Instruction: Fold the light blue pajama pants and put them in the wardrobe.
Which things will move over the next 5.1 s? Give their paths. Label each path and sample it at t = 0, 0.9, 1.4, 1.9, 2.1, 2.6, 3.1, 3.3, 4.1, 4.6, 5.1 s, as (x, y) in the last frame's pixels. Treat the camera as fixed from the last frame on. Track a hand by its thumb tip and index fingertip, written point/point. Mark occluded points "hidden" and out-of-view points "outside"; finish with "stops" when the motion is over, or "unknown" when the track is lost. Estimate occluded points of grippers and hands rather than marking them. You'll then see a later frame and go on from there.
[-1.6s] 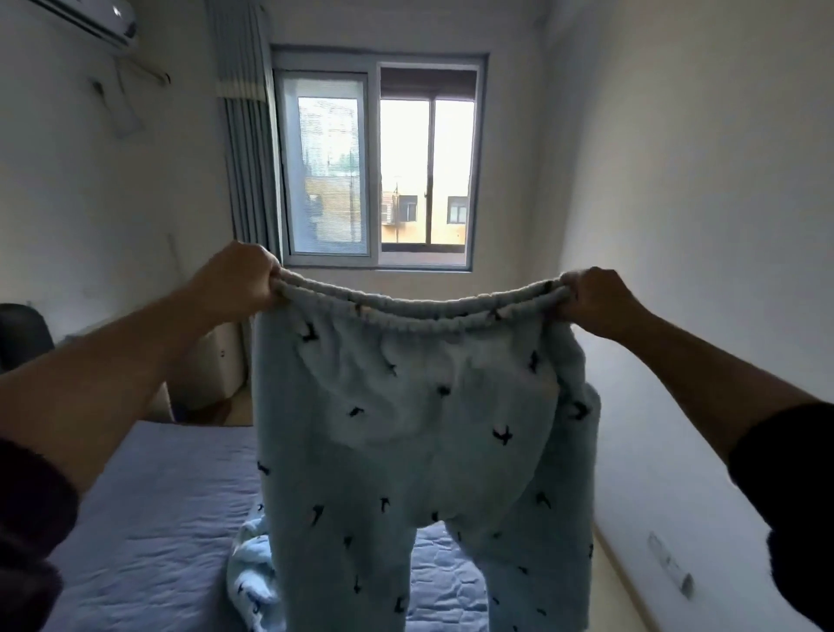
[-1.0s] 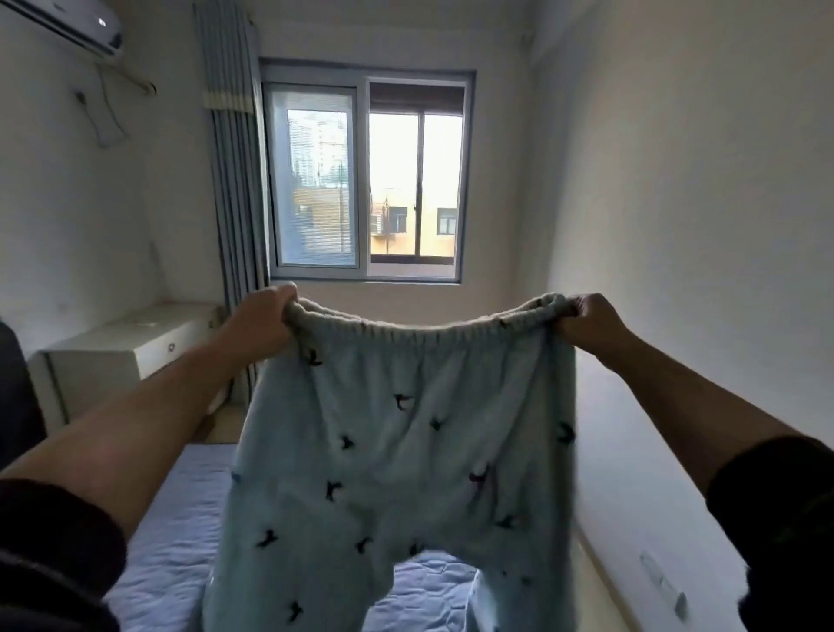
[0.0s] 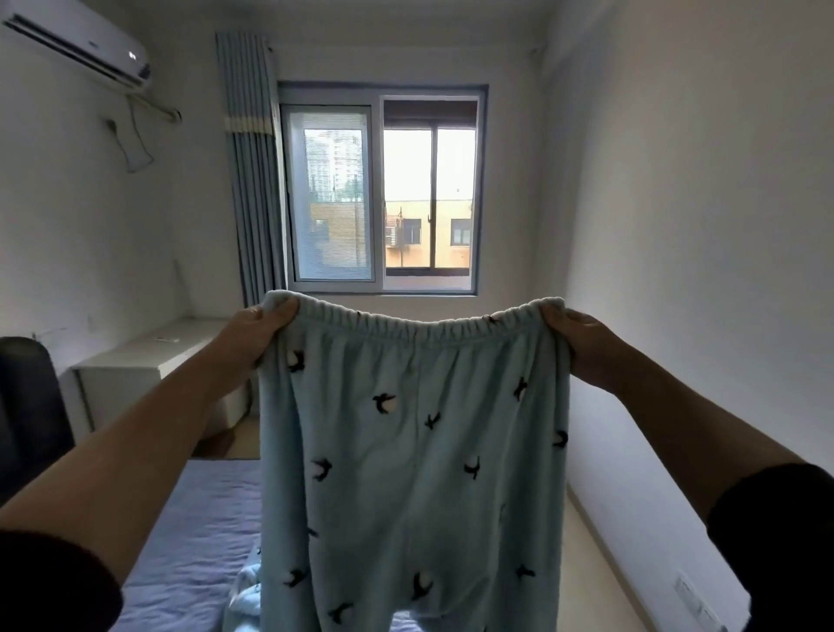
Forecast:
light blue pajama pants: (414, 469) (414, 475) (412, 455) (422, 470) (426, 478) (442, 502) (445, 521) (452, 528) (452, 575) (441, 543) (413, 520)
left hand: (300, 297)/(303, 319) (313, 311)/(321, 318) (368, 291)/(384, 290) (414, 322)/(419, 317) (418, 368)/(422, 353) (377, 454)/(378, 437) (367, 445)/(369, 455) (363, 459)/(364, 467) (347, 561)/(339, 566) (363, 472)/(350, 461) (343, 425)/(354, 400)
right hand: (540, 307)/(523, 317) (515, 332)/(493, 344) (443, 304)/(437, 293) (445, 341)/(450, 324) (452, 352)/(459, 337) (462, 375)/(464, 358) (487, 415)/(493, 397) (488, 423)/(490, 406) (483, 479)/(486, 455) (512, 460)/(519, 438) (480, 406)/(468, 373)

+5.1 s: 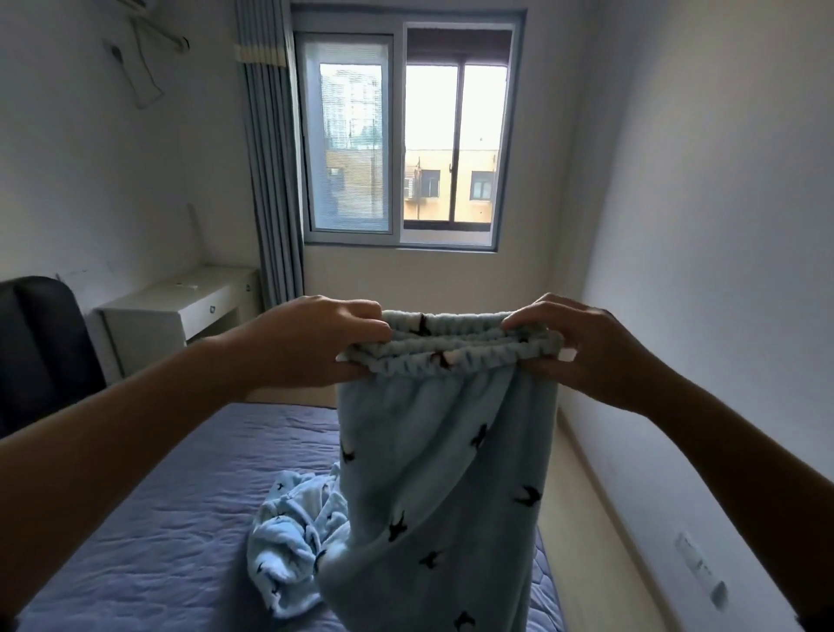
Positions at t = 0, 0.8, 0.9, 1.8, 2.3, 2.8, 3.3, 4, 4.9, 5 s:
light blue pajama pants: (440, 476) (416, 484) (418, 494) (475, 425) (448, 416) (464, 283) (505, 343) outside outside outside
left hand: (367, 376)/(380, 350) (330, 336)/(336, 313) (327, 333)/(336, 312) (368, 195)/(373, 180) (412, 238)/(394, 248) (412, 125)/(408, 124) (453, 263)/(445, 264) outside outside (422, 623)/(419, 628)
right hand: (518, 362)/(507, 326) (506, 371)/(480, 344) (512, 392)/(486, 379) (543, 190)/(555, 149) (544, 267)/(540, 262) (528, 143)/(536, 124) (577, 280)/(580, 265) outside outside (501, 628)/outside

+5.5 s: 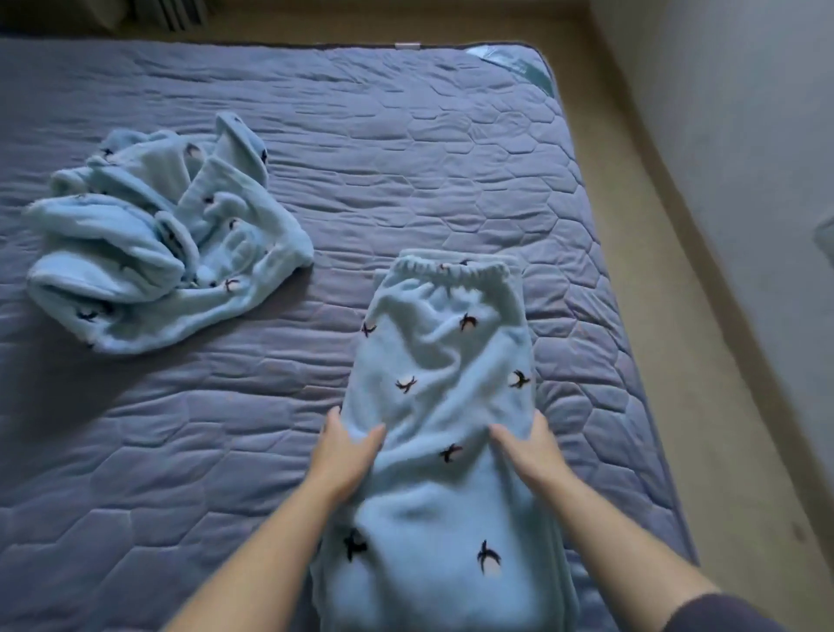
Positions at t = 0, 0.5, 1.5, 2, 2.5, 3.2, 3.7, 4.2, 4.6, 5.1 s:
light blue pajama pants: (443, 443) (448, 486) (444, 552) (443, 514) (449, 549) (456, 619) (449, 617) outside (463, 512) (436, 461)
left hand: (388, 425)/(354, 412) (368, 591)/(359, 571) (414, 405)/(413, 386) (396, 350)/(383, 333) (382, 579)/(384, 562) outside outside outside (360, 528)/(355, 504) (359, 426)/(334, 420)
right hand: (488, 424)/(515, 410) (509, 583)/(524, 575) (497, 390)/(519, 379) (508, 350)/(518, 334) (511, 522)/(512, 518) outside outside outside (565, 492)/(542, 493) (498, 438)/(529, 393)

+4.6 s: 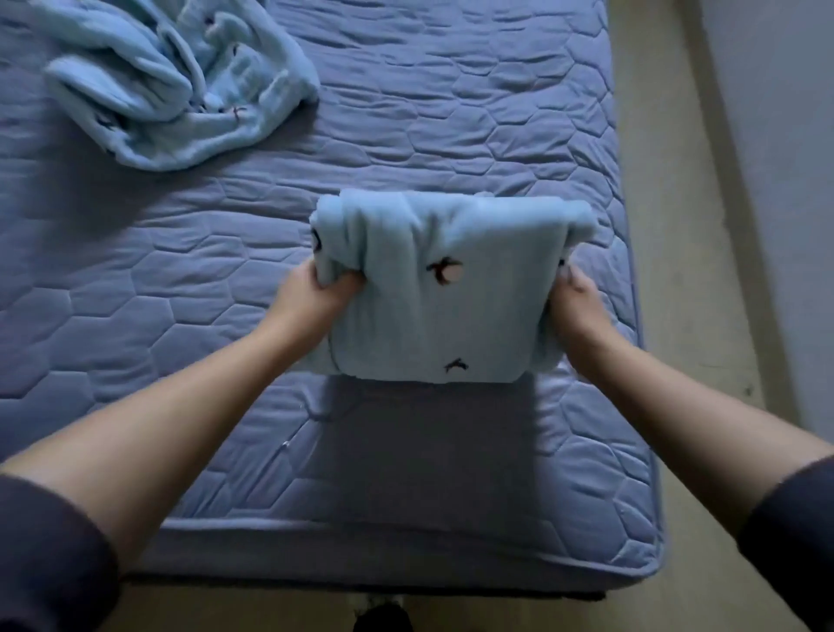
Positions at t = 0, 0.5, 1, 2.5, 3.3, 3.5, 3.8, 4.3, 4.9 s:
light blue pajama pants: (450, 287) (431, 278) (428, 284) hidden hidden hidden hidden hidden hidden
left hand: (362, 271)/(358, 267) (363, 238)/(340, 237) (423, 284)/(418, 231) unknown
right hand: (538, 261)/(518, 267) (487, 254)/(520, 217) (440, 282)/(445, 240) unknown

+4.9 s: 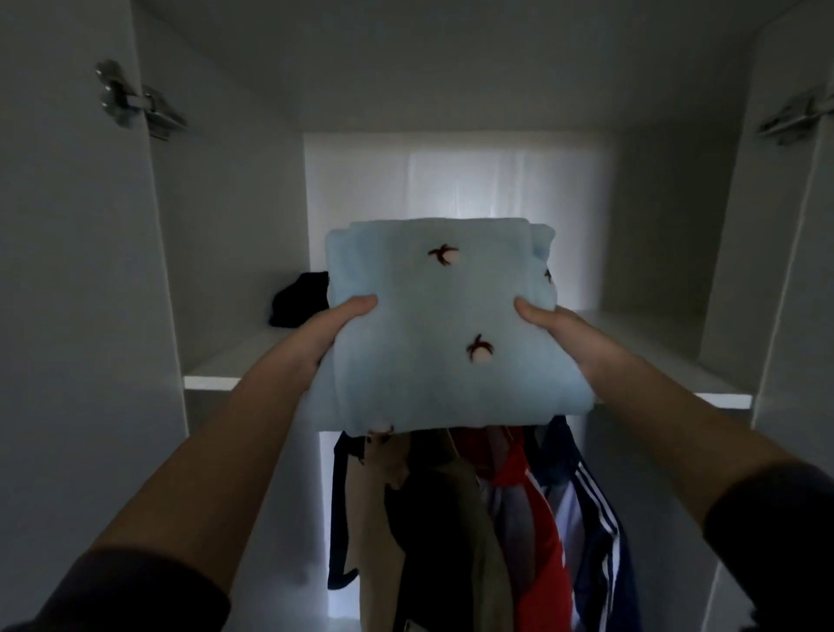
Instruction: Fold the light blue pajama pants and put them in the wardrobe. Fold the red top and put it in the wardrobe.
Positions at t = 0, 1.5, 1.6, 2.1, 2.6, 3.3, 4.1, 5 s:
light blue pajama pants: (446, 326) (439, 297) (437, 295) (436, 287) (435, 284) (505, 316) hidden hidden
left hand: (376, 302)/(387, 310) (436, 329)/(439, 290) (434, 326)/(437, 288) (433, 317)/(436, 281) (419, 318)/(423, 285) (773, 486)/(784, 444) unknown
right hand: (513, 300)/(499, 309) (448, 325)/(450, 293) (446, 321)/(448, 292) (443, 313)/(447, 287) (456, 323)/(456, 286) (799, 592)/(813, 515) unknown

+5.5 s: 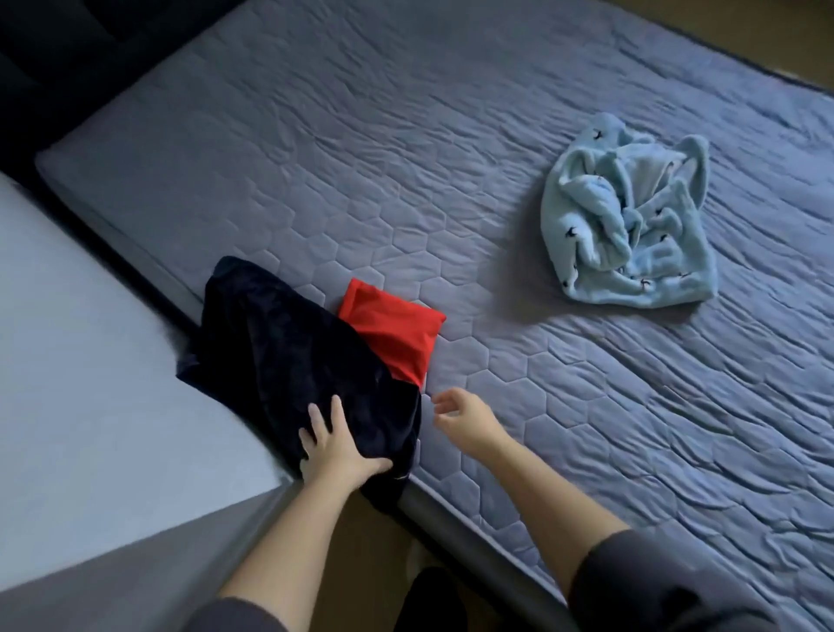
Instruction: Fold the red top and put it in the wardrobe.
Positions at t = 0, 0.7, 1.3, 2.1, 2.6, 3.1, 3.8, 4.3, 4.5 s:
dark navy fleece garment: (302, 371) (527, 282) (652, 334) stops
red top: (394, 331) (394, 331) (394, 331) (390, 336) (484, 370) outside hidden hidden hidden
left hand: (384, 458)/(335, 399) outside (532, 282)/(533, 265) (378, 346)/(341, 334) (496, 336)/(487, 315) unknown
right hand: (441, 417)/(433, 402) (694, 188)/(684, 202) (735, 304)/(713, 289) (415, 356)/(416, 348) (501, 397)/(502, 353) outside unknown

